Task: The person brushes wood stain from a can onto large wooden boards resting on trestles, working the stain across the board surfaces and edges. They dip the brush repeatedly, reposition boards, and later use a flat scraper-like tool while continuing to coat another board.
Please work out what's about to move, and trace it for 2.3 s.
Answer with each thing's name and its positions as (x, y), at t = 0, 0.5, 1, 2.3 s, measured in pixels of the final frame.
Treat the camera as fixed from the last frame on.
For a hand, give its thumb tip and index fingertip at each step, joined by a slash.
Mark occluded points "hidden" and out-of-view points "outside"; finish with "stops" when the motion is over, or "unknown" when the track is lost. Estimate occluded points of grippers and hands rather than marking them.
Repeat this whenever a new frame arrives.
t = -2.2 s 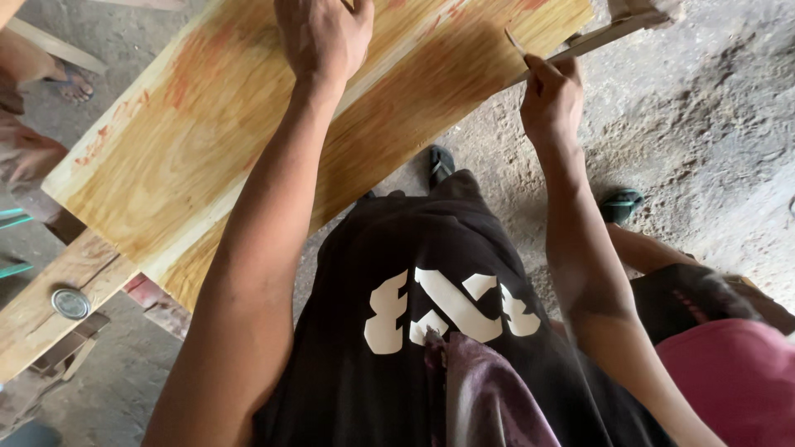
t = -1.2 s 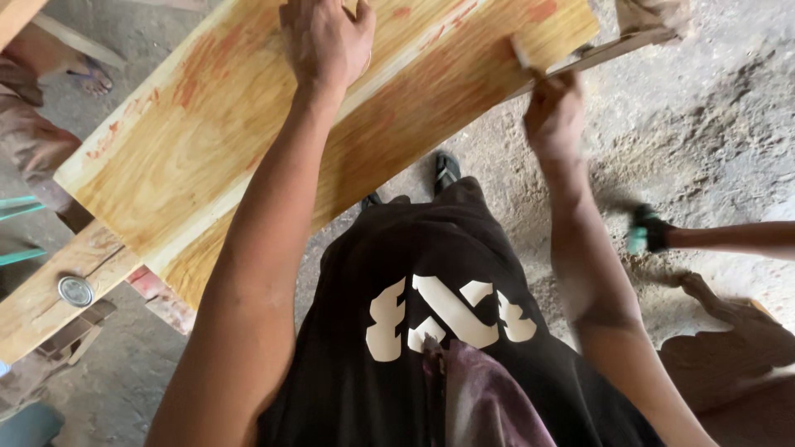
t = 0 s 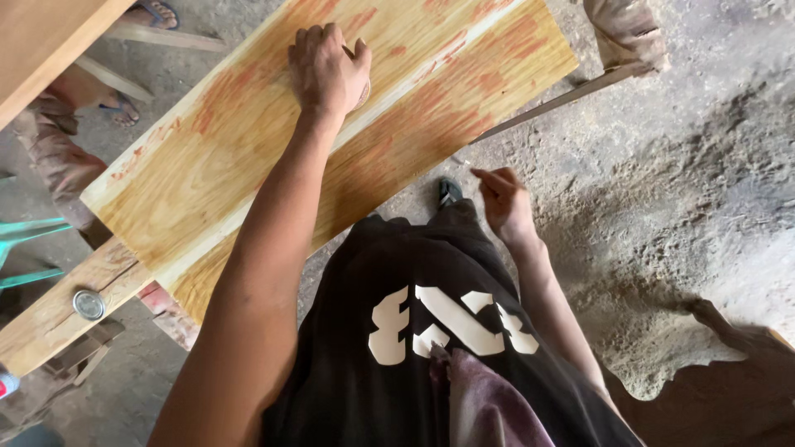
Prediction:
small open yellow-labelled can: (356, 89) (286, 121) (230, 193) (152, 307)
narrow putty knife with dark handle: (475, 171) (484, 203) (442, 163) (270, 261)
left hand: (359, 41)/(337, 48) (296, 135)/(262, 84) (244, 193)/(193, 182) (169, 311)/(131, 293)
right hand: (483, 187)/(473, 175) (490, 211)/(486, 203) (453, 170)/(444, 160) (278, 269)/(271, 262)

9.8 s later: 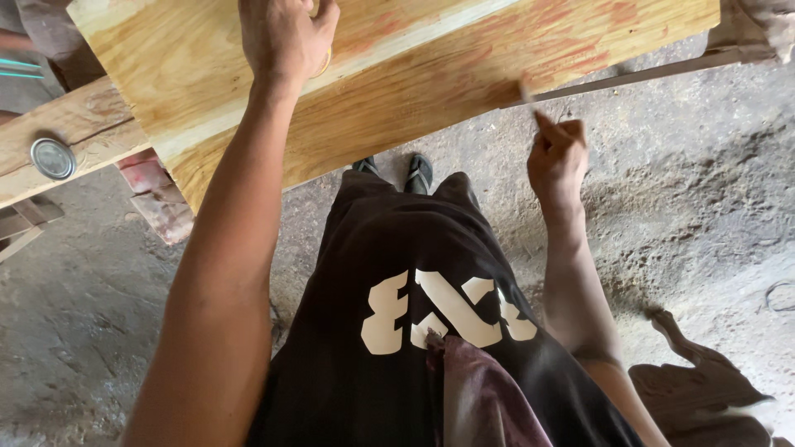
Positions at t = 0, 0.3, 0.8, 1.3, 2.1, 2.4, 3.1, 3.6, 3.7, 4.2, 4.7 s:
small open yellow-labelled can: (317, 60) (329, 66) (340, 72) (346, 77) (345, 88) (345, 94) (355, 91) (372, 80) (373, 76) (378, 62) (409, 93)
narrow putty knife with dark handle: (534, 109) (517, 117) (513, 115) (548, 103) (567, 81) (498, 111) (562, 86) (608, 89) (569, 118) (535, 145) (593, 211)
left hand: outside/(309, 10) (337, 3)/(319, 8) (348, 15)/(330, 22) (359, 15)/(337, 27) (356, 27)/(333, 40) (357, 33)/(334, 48) (364, 32)/(344, 42) (384, 15)/(362, 30) (385, 16)/(365, 27) (410, 11)/outside (422, 111)/(394, 43)
right hand: (553, 126)/(546, 113) (544, 129)/(533, 115) (531, 131)/(523, 115) (552, 131)/(546, 109) (581, 105)/(575, 82) (516, 122)/(505, 111) (573, 91)/(567, 79) (609, 112)/(603, 93) (591, 131)/(583, 114) (548, 169)/(543, 150) (599, 227)/(600, 212)

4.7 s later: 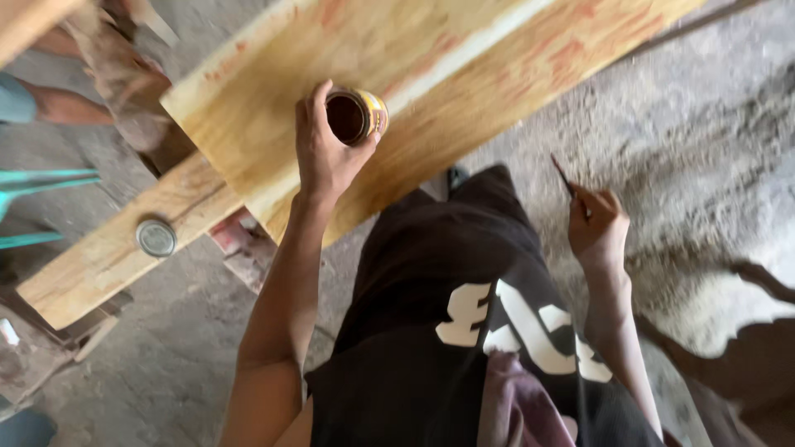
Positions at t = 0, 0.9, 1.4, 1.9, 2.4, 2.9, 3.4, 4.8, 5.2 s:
small open yellow-labelled can: (355, 117) (391, 179) (387, 172) (394, 172) (406, 174) (407, 175) (411, 172) (411, 165) (429, 154)
narrow putty knife with dark handle: (569, 185) (510, 145) (529, 124) (531, 128) (534, 131) (524, 138) (501, 147) (539, 155) (525, 153)
left hand: (374, 130)/(328, 77) (414, 194)/(378, 142) (407, 185)/(376, 136) (413, 186)/(386, 137) (423, 188)/(398, 140) (425, 187)/(400, 139) (427, 185)/(403, 138) (436, 189)/(387, 131) (447, 181)/(405, 126)
right hand: (579, 200)/(576, 185) (521, 159)/(516, 145) (543, 137)/(527, 119) (538, 149)/(534, 131) (546, 150)/(537, 136) (532, 152)/(523, 139) (514, 165)/(506, 150) (554, 168)/(546, 156) (548, 168)/(531, 152)

